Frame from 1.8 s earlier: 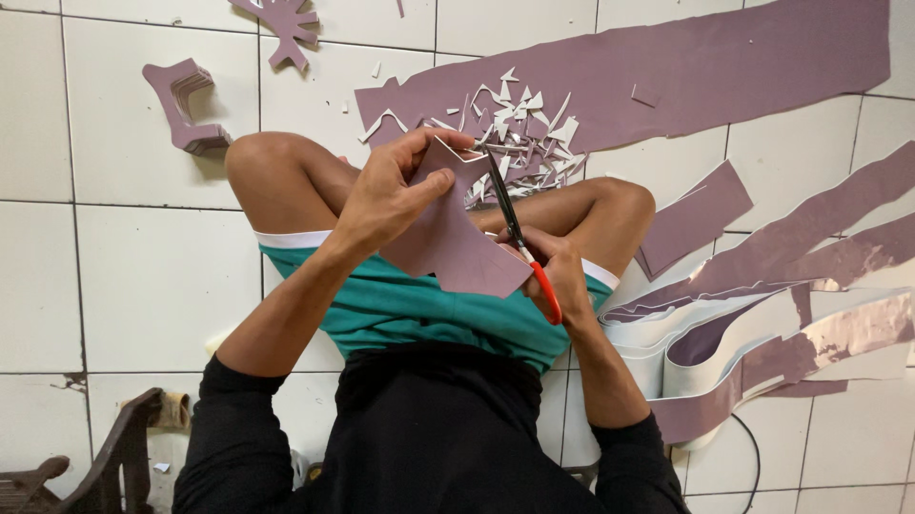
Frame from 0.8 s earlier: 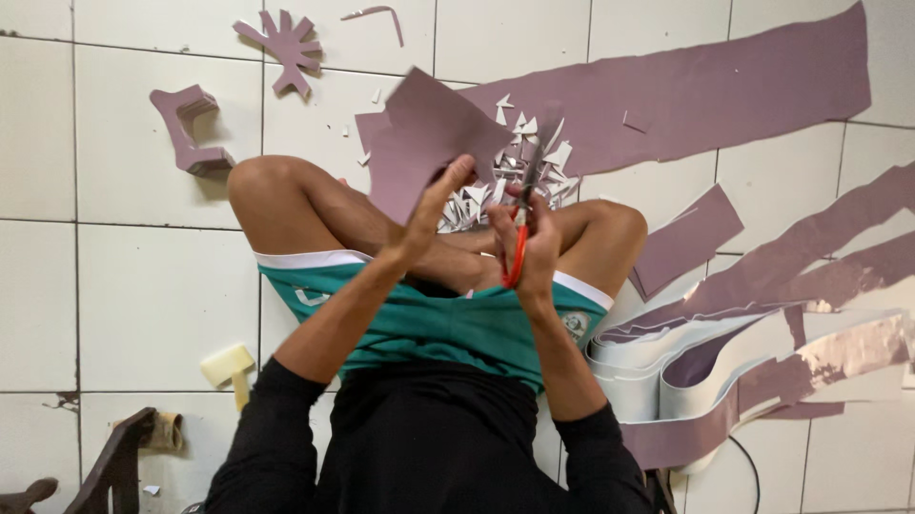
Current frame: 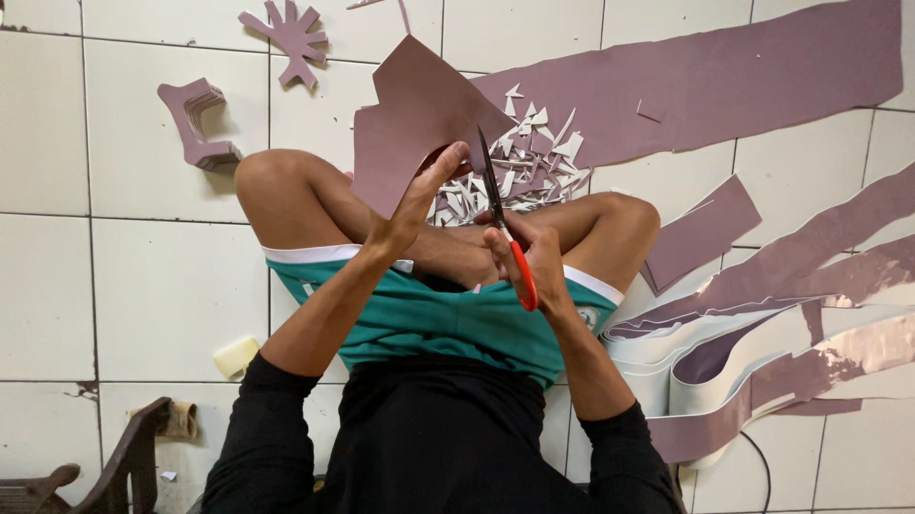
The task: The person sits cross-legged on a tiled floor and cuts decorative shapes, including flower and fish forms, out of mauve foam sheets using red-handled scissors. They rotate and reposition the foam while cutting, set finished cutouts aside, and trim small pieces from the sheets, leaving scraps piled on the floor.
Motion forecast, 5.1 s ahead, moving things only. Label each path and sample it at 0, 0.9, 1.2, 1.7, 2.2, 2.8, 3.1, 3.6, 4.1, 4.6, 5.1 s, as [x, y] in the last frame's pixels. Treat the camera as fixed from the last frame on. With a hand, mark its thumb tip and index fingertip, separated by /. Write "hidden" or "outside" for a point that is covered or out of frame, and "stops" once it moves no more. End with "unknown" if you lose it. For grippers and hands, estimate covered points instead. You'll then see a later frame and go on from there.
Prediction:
red-handled scissors: [503, 226] [515, 232] [519, 233] [519, 216] [526, 208] [512, 231] [497, 231] [502, 229] [487, 235] [490, 235] [497, 236]
notched mauve foam piece: [419, 121] [454, 170] [456, 175] [470, 197] [487, 188] [422, 134] [408, 119] [411, 129] [442, 96] [458, 96] [459, 106]
left hand: [455, 149]/[466, 148] [448, 158]/[454, 132] [448, 166]/[449, 147] [454, 187]/[439, 181] [471, 192]/[456, 187] [403, 132]/[436, 129] [447, 154]/[455, 148] [454, 168]/[466, 175] [437, 158]/[431, 113] [449, 171]/[445, 117] [452, 160]/[447, 119]
right hand: [487, 230]/[478, 224] [500, 238]/[481, 225] [508, 238]/[496, 251] [515, 229]/[499, 251] [514, 218]/[487, 239] [496, 235]/[491, 237] [481, 235]/[474, 225] [488, 230]/[477, 238] [475, 239]/[465, 231] [473, 239]/[469, 237] [478, 240]/[475, 243]

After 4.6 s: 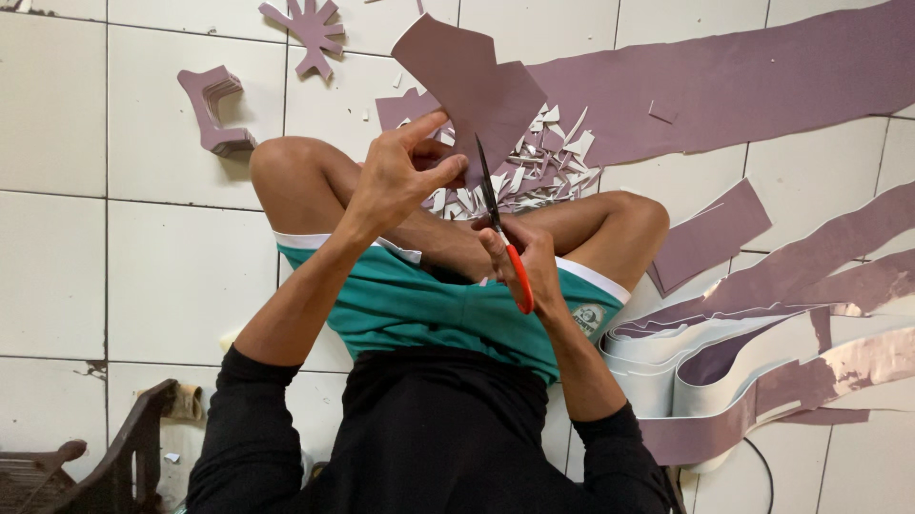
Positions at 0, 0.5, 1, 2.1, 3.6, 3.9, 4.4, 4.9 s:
red-handled scissors: [499, 228] [505, 230] [519, 225] [520, 215] [545, 178] [518, 204] [518, 208] [562, 178]
notched mauve foam piece: [472, 89] [473, 98] [489, 137] [487, 147] [463, 131] [450, 127] [447, 135] [508, 121]
left hand: [461, 162]/[458, 109] [464, 152]/[461, 111] [478, 182]/[468, 181] [445, 171]/[431, 138] [484, 153]/[489, 158] [467, 145]/[476, 158] [472, 157]/[478, 166] [474, 173]/[449, 117]
right hand: [482, 232]/[477, 231] [486, 233]/[483, 236] [504, 230]/[484, 222] [516, 234]/[487, 228] [508, 179]/[524, 162] [514, 207]/[496, 193] [512, 212]/[500, 232] [521, 173]/[532, 159]

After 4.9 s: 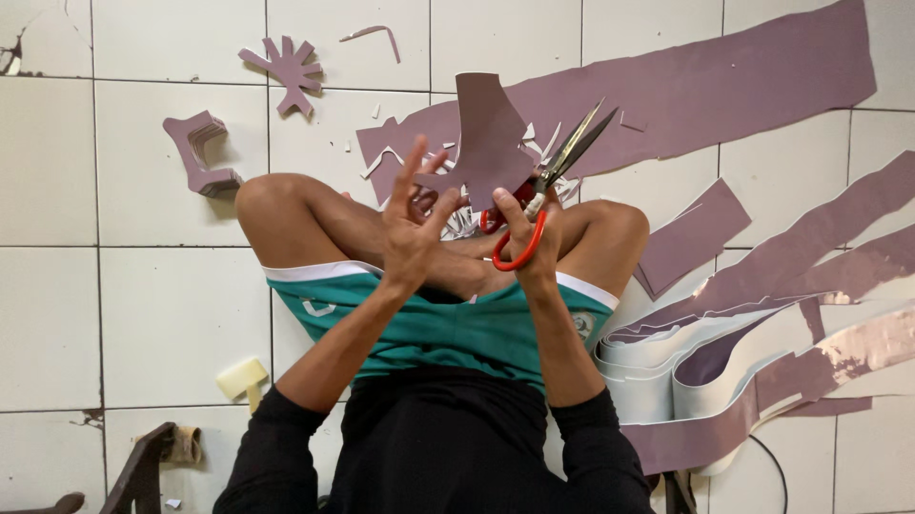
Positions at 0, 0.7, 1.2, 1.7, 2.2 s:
red-handled scissors: [540, 193] [484, 228] [491, 229] stops
notched mauve foam piece: [483, 143] [470, 101] [478, 104] [475, 124] [481, 149]
left hand: [454, 194]/[426, 143] [455, 162]/[439, 122] [463, 169]/[447, 128] [451, 156]/[453, 119] [459, 184]/[465, 152]
right hand: [500, 191]/[510, 176] [474, 231]/[461, 220] [476, 232]/[468, 236] [474, 239]/[465, 235] [485, 240]/[465, 231]

